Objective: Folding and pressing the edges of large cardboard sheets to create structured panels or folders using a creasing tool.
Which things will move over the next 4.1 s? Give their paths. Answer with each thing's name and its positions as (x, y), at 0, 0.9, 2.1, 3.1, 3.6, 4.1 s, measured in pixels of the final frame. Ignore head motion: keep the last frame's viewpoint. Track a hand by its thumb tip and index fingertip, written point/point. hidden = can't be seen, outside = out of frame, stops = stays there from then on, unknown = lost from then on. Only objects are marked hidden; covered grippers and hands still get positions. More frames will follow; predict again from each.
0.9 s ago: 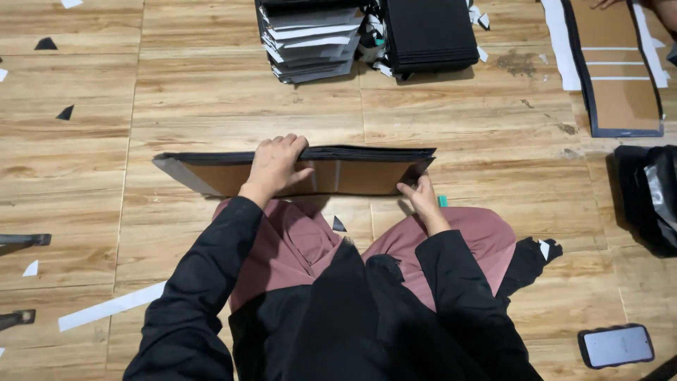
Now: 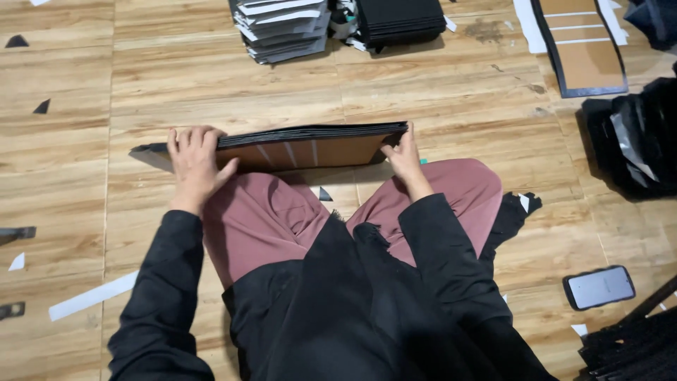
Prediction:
stack of black and brown cardboard panels: (284, 149) (271, 153) (304, 60) (288, 42) outside outside
left hand: (234, 166)/(225, 135) (248, 107)/(223, 157) (274, 84)/(267, 69) outside outside outside/(15, 133)
right hand: (384, 151)/(395, 129) (388, 172)/(394, 145) (359, 139)/(363, 130) (361, 123)/(364, 109) outside (419, 14)/outside

